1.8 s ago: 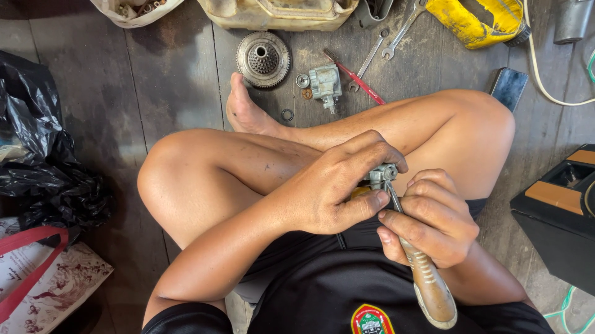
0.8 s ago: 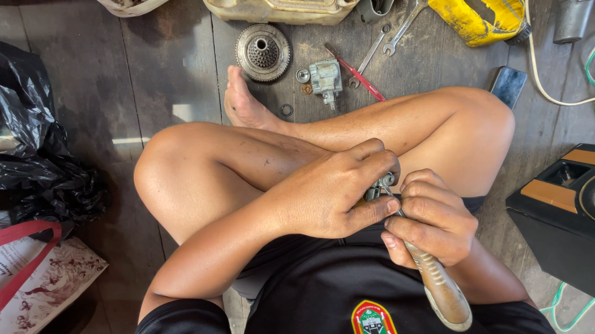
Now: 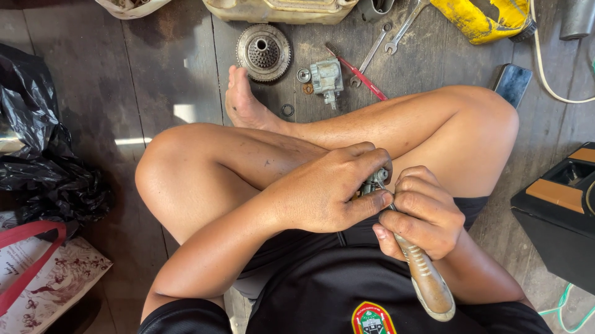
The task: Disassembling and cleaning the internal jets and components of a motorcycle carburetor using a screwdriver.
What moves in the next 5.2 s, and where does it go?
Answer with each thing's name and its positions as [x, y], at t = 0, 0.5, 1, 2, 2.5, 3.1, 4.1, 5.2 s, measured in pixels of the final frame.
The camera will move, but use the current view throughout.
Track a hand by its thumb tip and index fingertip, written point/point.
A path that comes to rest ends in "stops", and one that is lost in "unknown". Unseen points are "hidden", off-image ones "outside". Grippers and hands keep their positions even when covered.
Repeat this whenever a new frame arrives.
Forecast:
grey carburetor body with yellow float: [376, 181] [382, 178] [388, 172] [389, 169] [393, 172] [396, 178] [398, 157] [389, 137]
screwdriver with worn tan handle: [417, 260] [423, 260] [420, 261] [414, 253] [414, 255] [469, 188] [500, 202] [471, 243]
left hand: [383, 200]/[378, 184] [389, 200]/[385, 171] [391, 195]/[384, 166] [397, 188]/[399, 143] [400, 185]/[398, 154] [408, 194]/[420, 164] [401, 173]/[418, 142] [393, 148]/[405, 117]
right hand: [374, 221]/[383, 223] [379, 221]/[387, 222] [377, 218]/[384, 218] [376, 212]/[384, 213] [377, 211]/[380, 212] [459, 153]/[452, 149] [485, 168]/[487, 140] [424, 223]/[454, 205]

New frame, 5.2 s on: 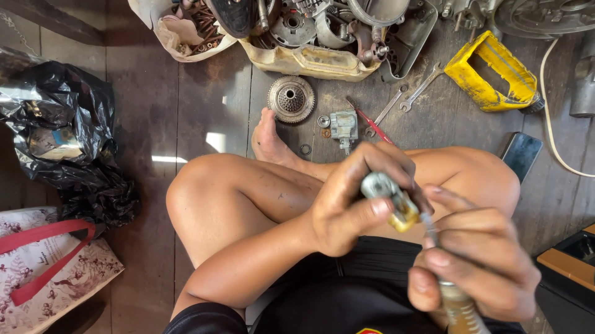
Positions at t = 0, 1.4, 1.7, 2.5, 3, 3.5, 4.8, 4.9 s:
grey carburetor body with yellow float: [387, 195] [400, 169] [400, 179] [414, 177] [414, 181] [295, 79] [326, 95] [330, 96]
screwdriver with worn tan handle: [453, 295] [470, 205] [452, 195] [459, 199] [459, 202] [447, 124] [378, 126] [378, 126]
left hand: [389, 204]/[401, 181] [401, 195]/[404, 152] [415, 202]/[412, 161] [404, 198]/[424, 162] [410, 204]/[430, 168] [264, 78]/[298, 68] [348, 116]/[329, 69] [351, 116]/[334, 72]
right hand: [414, 272]/[439, 258] [418, 183]/[445, 164] [407, 195]/[415, 158] [420, 186]/[434, 153] [423, 190]/[437, 155] [427, 125]/[428, 118] [333, 126]/[335, 111] [338, 131]/[337, 117]

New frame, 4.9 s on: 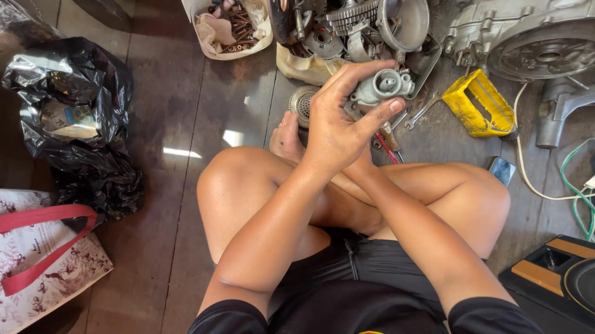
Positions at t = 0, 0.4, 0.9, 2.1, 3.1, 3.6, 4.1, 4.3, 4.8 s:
grey carburetor body with yellow float: [383, 87] [384, 95] [391, 118] [428, 150] [425, 152] [416, 158] [417, 167] stops
rusty brown washer disc: hidden [391, 135] [443, 139] [482, 149] [473, 146] [471, 152] [458, 164] [454, 162] [451, 166]
left hand: [401, 106]/[390, 67] [403, 110]/[397, 77] [405, 130]/[403, 113] [441, 161]/[446, 134] [440, 166]/[448, 139] [431, 166]/[438, 153] [428, 174]/[438, 163] [429, 172]/[438, 158] [440, 176]/[442, 156]
right hand: [353, 134]/[351, 122] [399, 139]/[392, 128] [425, 153]/[431, 143] [444, 159]/[456, 164] [439, 158]/[431, 158] [429, 168]/[433, 163] [427, 177]/[433, 174] [422, 177]/[434, 168] [423, 181]/[426, 158]

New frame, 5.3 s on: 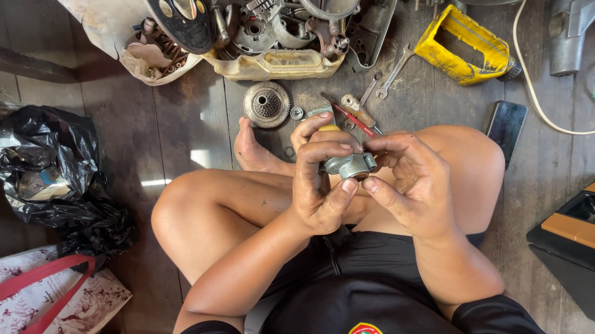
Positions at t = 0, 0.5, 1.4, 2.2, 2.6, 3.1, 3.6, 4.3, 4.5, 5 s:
grey carburetor body with yellow float: [350, 163] [358, 154] [354, 131] [353, 135] [352, 135] [353, 144] [355, 151] [348, 171] [347, 167] [354, 172]
rusty brown washer disc: [360, 175] [364, 167] [361, 141] [367, 144] [367, 144] [366, 148] [366, 159] [367, 175] [366, 170] [373, 176]
left hand: [354, 179]/[353, 151] [365, 174]/[358, 133] [342, 128]/[349, 118] [357, 146]/[353, 122] [356, 147]/[354, 121] [360, 164]/[363, 119] [361, 168]/[369, 138] [365, 196]/[366, 162] [363, 189]/[363, 158] [368, 196]/[368, 166]
right hand: [362, 184]/[368, 143] [375, 172]/[385, 142] [367, 141]/[368, 120] [371, 146]/[370, 128] [370, 144]/[370, 128] [384, 151]/[380, 136] [378, 162]/[381, 148] [368, 184]/[374, 162] [366, 182]/[373, 158] [383, 177]/[387, 166]

